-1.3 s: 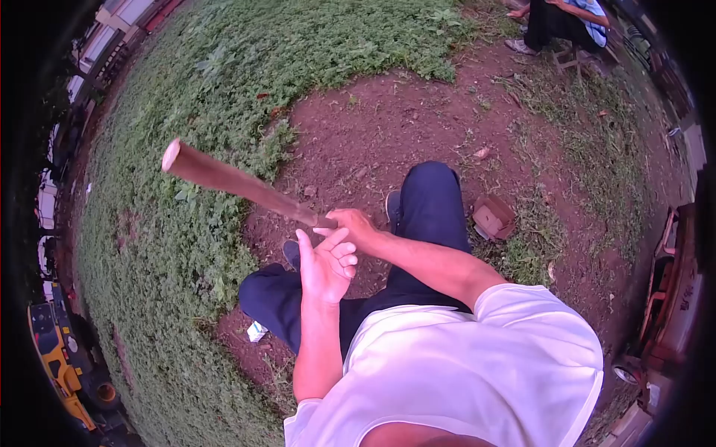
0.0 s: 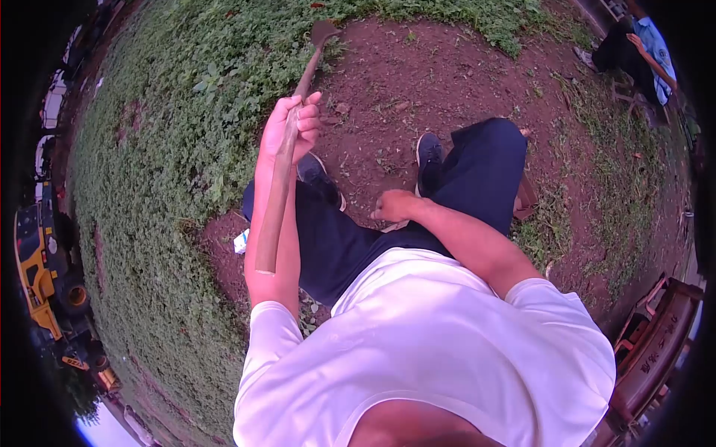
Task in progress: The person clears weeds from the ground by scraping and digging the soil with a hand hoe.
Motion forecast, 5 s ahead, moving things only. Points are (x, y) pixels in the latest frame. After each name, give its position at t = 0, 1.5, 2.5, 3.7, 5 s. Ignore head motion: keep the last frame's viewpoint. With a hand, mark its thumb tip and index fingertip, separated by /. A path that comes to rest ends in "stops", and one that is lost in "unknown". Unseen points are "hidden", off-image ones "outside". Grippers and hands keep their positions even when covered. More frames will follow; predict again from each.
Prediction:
wooden-handled hand hoe: (293, 121) (243, 49) (231, 34) (344, 82) (321, 88)
small wooden folding stool: (394, 227) (355, 159) stops
left hand: (295, 98)/(319, 95) (252, 46)/(252, 51) (237, 34)/(241, 37) (353, 92)/(354, 100) (315, 116)/(321, 118)
right hand: (374, 218)/(382, 212) (347, 179)/(351, 187) (321, 126)/(333, 141) (353, 97)/(356, 117) (324, 82)/(328, 99)

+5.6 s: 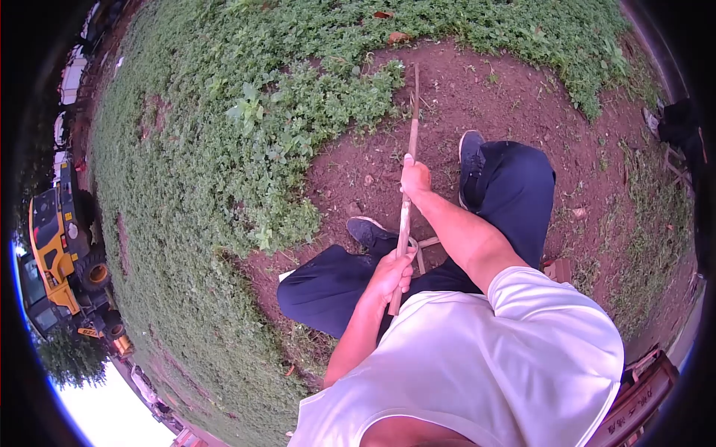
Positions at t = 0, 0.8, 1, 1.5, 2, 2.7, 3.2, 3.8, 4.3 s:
wooden-handled hand hoe: (409, 179) (388, 190) (388, 208) (390, 184) (370, 187) (370, 236) (368, 146) (355, 209) (360, 232)
left hand: (411, 257)/(414, 252) (397, 269)/(401, 262) (393, 293)/(398, 287) (394, 270)/(397, 265) (380, 265)/(382, 262) (377, 334)/(377, 326) (383, 214)/(383, 210) (372, 288)/(372, 284) (371, 321)/(372, 318)
right hand: (407, 155)/(406, 175) (385, 169)/(385, 188) (384, 190)/(388, 207) (387, 161)/(388, 180) (368, 168)/(375, 185) (367, 224)/(373, 246) (368, 126)/(364, 140) (351, 188)/(361, 202) (356, 222)/(370, 235)

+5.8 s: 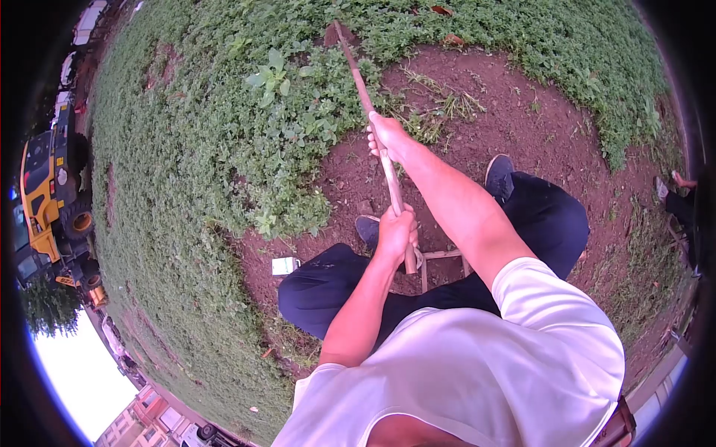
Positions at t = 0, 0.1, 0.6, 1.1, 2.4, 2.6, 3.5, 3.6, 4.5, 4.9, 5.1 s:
wooden-handled hand hoe: (377, 136) (393, 145) (417, 108) (445, 119) (469, 107) (496, 148) (456, 144) (464, 159) (448, 194) (404, 121) (374, 91)
left hand: (412, 214)/(410, 210) (424, 205)/(423, 201) (406, 84)/(409, 93) (434, 96)/(437, 107) (460, 86)/(462, 95) (491, 130)/(494, 143) (452, 127)/(450, 134) (459, 139)/(457, 145) (447, 156)/(443, 157) (400, 96)/(399, 100) (371, 72)/(371, 77)
right hand: (371, 114)/(369, 131) (382, 122)/(382, 137) (465, 167)/(448, 175) (502, 197)/(483, 204) (529, 191)/(510, 198) (542, 251)/(525, 256) (501, 235)/(484, 240) (508, 251)/(491, 256) (491, 303)/(480, 301) (466, 211)/(455, 223) (429, 166)/(422, 184)

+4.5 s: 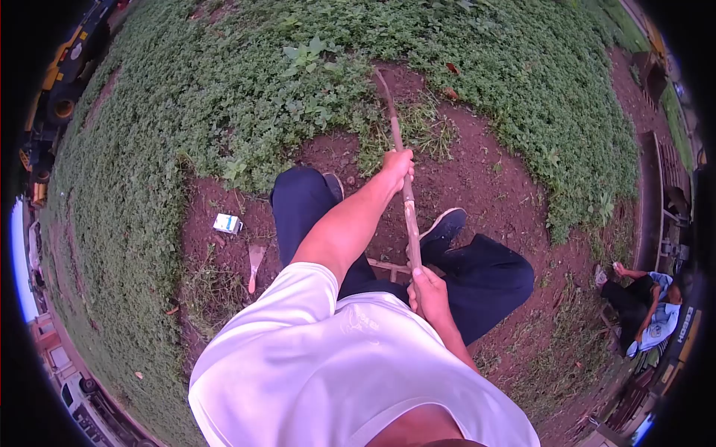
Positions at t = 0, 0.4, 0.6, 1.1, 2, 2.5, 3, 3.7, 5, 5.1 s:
wooden-handled hand hoe: (404, 174) (389, 121) (376, 95) (386, 146) (392, 143) (371, 122) (372, 143) (408, 225) (377, 119) (366, 109)
left hand: (411, 155)/(408, 156) (393, 107)/(391, 110) (380, 85)/(378, 88) (389, 140)/(386, 144) (397, 134)/(396, 138) (374, 115)/(371, 117) (376, 134)/(373, 138) (410, 218)/(408, 221) (381, 111)/(381, 115) (370, 102)/(370, 106)
right hand: (417, 270)/(407, 270) (413, 194)/(401, 205) (395, 155)/(385, 169) (408, 209)/(399, 227) (408, 217)/(398, 237) (384, 178)/(375, 197) (393, 196)/(387, 216) (446, 306)/(439, 329) (399, 183)/(393, 206) (389, 166)/(383, 188)

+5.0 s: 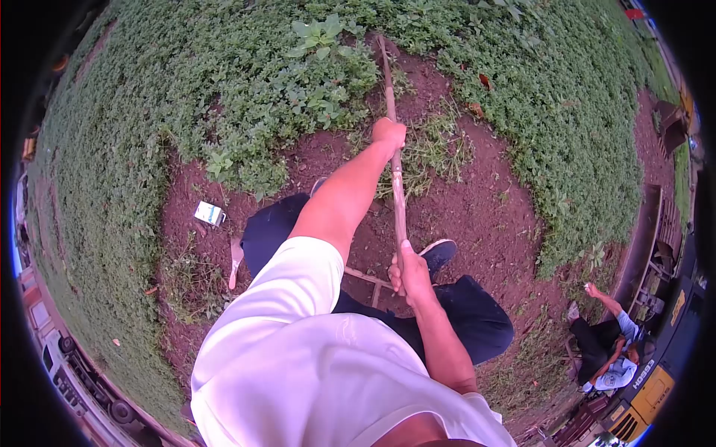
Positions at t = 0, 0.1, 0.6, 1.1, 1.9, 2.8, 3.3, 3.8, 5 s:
wooden-handled hand hoe: (395, 145) (384, 128) (377, 162) (397, 221) (371, 178) (393, 224) (374, 236) (463, 288) (468, 181)
left hand: (399, 128)/(398, 131) (387, 113)/(386, 116) (377, 146)/(373, 148) (397, 207)/(395, 210) (373, 163)/(370, 163) (399, 196)/(397, 200) (375, 203)/(374, 203) (468, 270)/(465, 270) (373, 200)/(371, 197)
right hand: (408, 242)/(396, 263) (400, 218)/(389, 240) (399, 248)/(391, 269) (432, 313)/(425, 338) (396, 265)/(385, 287) (415, 329)/(408, 346) (419, 334)/(413, 350) (486, 386)/(482, 396) (485, 227)/(494, 235)

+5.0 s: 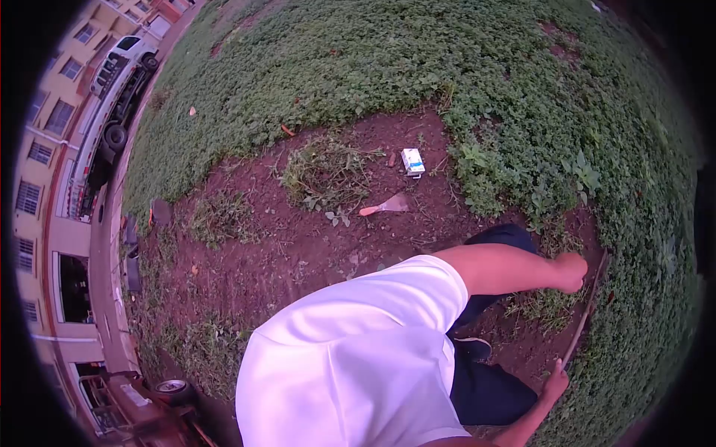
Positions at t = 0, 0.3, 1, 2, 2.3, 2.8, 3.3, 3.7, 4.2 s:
wooden-handled hand hoe: (578, 330) (569, 334) (571, 309) (582, 291) (557, 341) (550, 352) (546, 353) (537, 363) (537, 349)
left hand: (575, 282)/(571, 281) (595, 309)/(589, 306) (592, 349)/(587, 342) (606, 329)/(599, 324) (603, 336)/(596, 332) (588, 349)/(582, 341) (586, 347)/(579, 341) (572, 361)/(567, 354) (570, 359)/(567, 353)
right hand: (561, 362)/(554, 374) (564, 341)/(559, 356) (572, 313)/(565, 326) (582, 291)/(573, 304) (554, 352)/(545, 366) (542, 367)/(528, 377) (542, 360)/(528, 368) (510, 387)/(494, 393) (537, 367)/(534, 378)

